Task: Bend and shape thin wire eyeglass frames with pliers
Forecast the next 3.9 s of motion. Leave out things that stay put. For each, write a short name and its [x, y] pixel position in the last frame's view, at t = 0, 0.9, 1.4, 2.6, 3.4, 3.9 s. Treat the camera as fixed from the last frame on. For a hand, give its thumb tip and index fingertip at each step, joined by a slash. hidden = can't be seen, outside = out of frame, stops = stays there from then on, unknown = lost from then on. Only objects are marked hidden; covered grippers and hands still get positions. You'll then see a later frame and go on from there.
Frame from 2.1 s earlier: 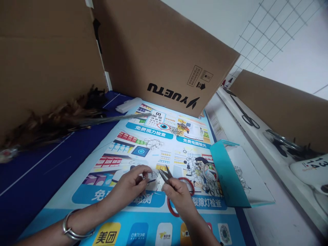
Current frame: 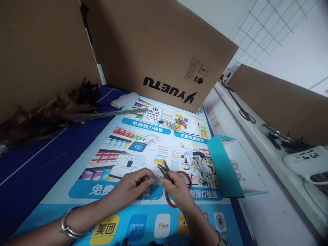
yellow-handled needle-nose pliers: [166, 174] [167, 174] [167, 173] [170, 172] [174, 169] [169, 173]
thin looped wire frame: [153, 188] [155, 189] [155, 189] [158, 187] [161, 188] [158, 191]
left hand: [152, 180]/[152, 183] [153, 181]/[153, 183] [154, 180]/[153, 181] [152, 191]/[155, 181] [155, 193]/[149, 200] [153, 181]/[156, 182]
right hand: [161, 179]/[166, 185] [162, 179]/[164, 184] [163, 178]/[165, 183] [165, 175]/[165, 179] [168, 173]/[169, 177] [163, 176]/[165, 181]

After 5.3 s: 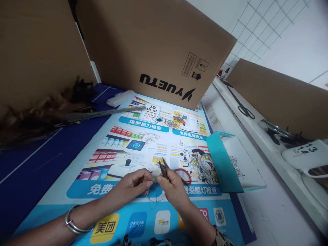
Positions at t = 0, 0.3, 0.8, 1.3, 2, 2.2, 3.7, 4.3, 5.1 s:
thin looped wire frame: [155, 191] [156, 190] [155, 188] [155, 187] [153, 190] [151, 194] [148, 200] stops
left hand: [153, 180]/[149, 185] [152, 181]/[148, 186] [151, 180]/[148, 182] [150, 180]/[147, 182] [149, 180]/[149, 181] [152, 179]/[147, 184] [139, 171]/[141, 173] [127, 145]/[131, 144] [127, 146]/[127, 147]
right hand: [159, 177]/[158, 180] [160, 176]/[160, 180] [160, 175]/[160, 178] [160, 175]/[160, 177] [157, 177]/[158, 181] [155, 179]/[160, 185] [164, 176]/[164, 176] [163, 177]/[164, 177] [162, 179]/[161, 179]

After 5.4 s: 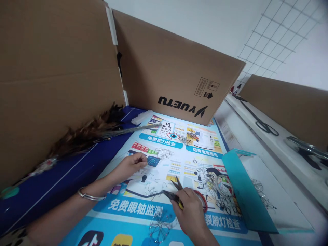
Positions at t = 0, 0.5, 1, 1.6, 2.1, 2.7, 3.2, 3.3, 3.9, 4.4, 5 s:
thin looped wire frame: [160, 226] [160, 226] [160, 226] [160, 226] [160, 226] [160, 226] [160, 226] [160, 226] [157, 204] [156, 209] [156, 210]
small thin wire piece: [147, 163] [163, 190] [163, 195] [165, 189] [163, 190] [163, 188] [162, 192] [162, 192] hidden hidden hidden
left hand: [148, 163]/[146, 165] [161, 195]/[159, 195] [161, 203]/[162, 200] [163, 192]/[160, 198] [163, 193]/[160, 197] [159, 196]/[156, 202] [161, 215]/[166, 212] [161, 214]/[164, 217] [158, 200]/[162, 193] [156, 199]/[163, 192] [155, 201]/[160, 198]

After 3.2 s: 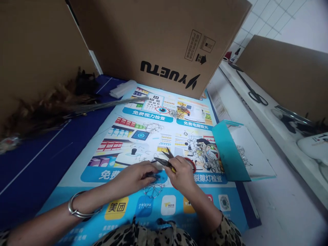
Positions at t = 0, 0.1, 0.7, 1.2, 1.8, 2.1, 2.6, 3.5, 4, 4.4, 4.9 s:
thin looped wire frame: [153, 186] [153, 186] [147, 170] [147, 174] [146, 174] [146, 169] [147, 162] [148, 165] stops
left hand: [153, 178]/[158, 175] [154, 177]/[157, 179] [148, 167]/[153, 161] [146, 165]/[154, 160] [145, 168]/[151, 165] [141, 164]/[145, 162] [140, 160]/[144, 157] [141, 162]/[143, 160] stops

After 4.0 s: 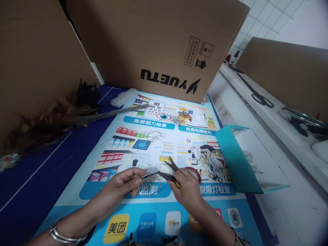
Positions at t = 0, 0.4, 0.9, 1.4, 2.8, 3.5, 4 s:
left hand: [142, 178]/[145, 175] [142, 178]/[146, 174] [142, 177]/[146, 174] [141, 174]/[144, 172] [141, 180]/[143, 180] [140, 183]/[141, 186] [142, 181]/[137, 187]

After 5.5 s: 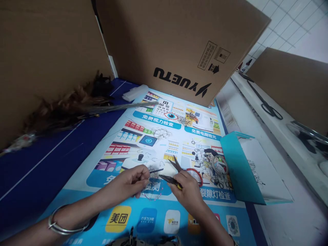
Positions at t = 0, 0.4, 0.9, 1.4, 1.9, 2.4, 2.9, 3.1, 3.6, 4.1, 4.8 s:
thin looped wire frame: [153, 184] [153, 187] [151, 189] [150, 190] [149, 191] [148, 192] [149, 192] [149, 192] [148, 193] [150, 186] [150, 186]
left hand: [150, 178]/[147, 182] [152, 181]/[156, 179] [152, 181]/[155, 181] [151, 181]/[152, 185] [151, 182]/[150, 187] [150, 183]/[148, 188] [148, 183]/[147, 189] [150, 182]/[147, 189] [149, 184]/[147, 189] [149, 179]/[146, 186] [148, 179]/[147, 186]

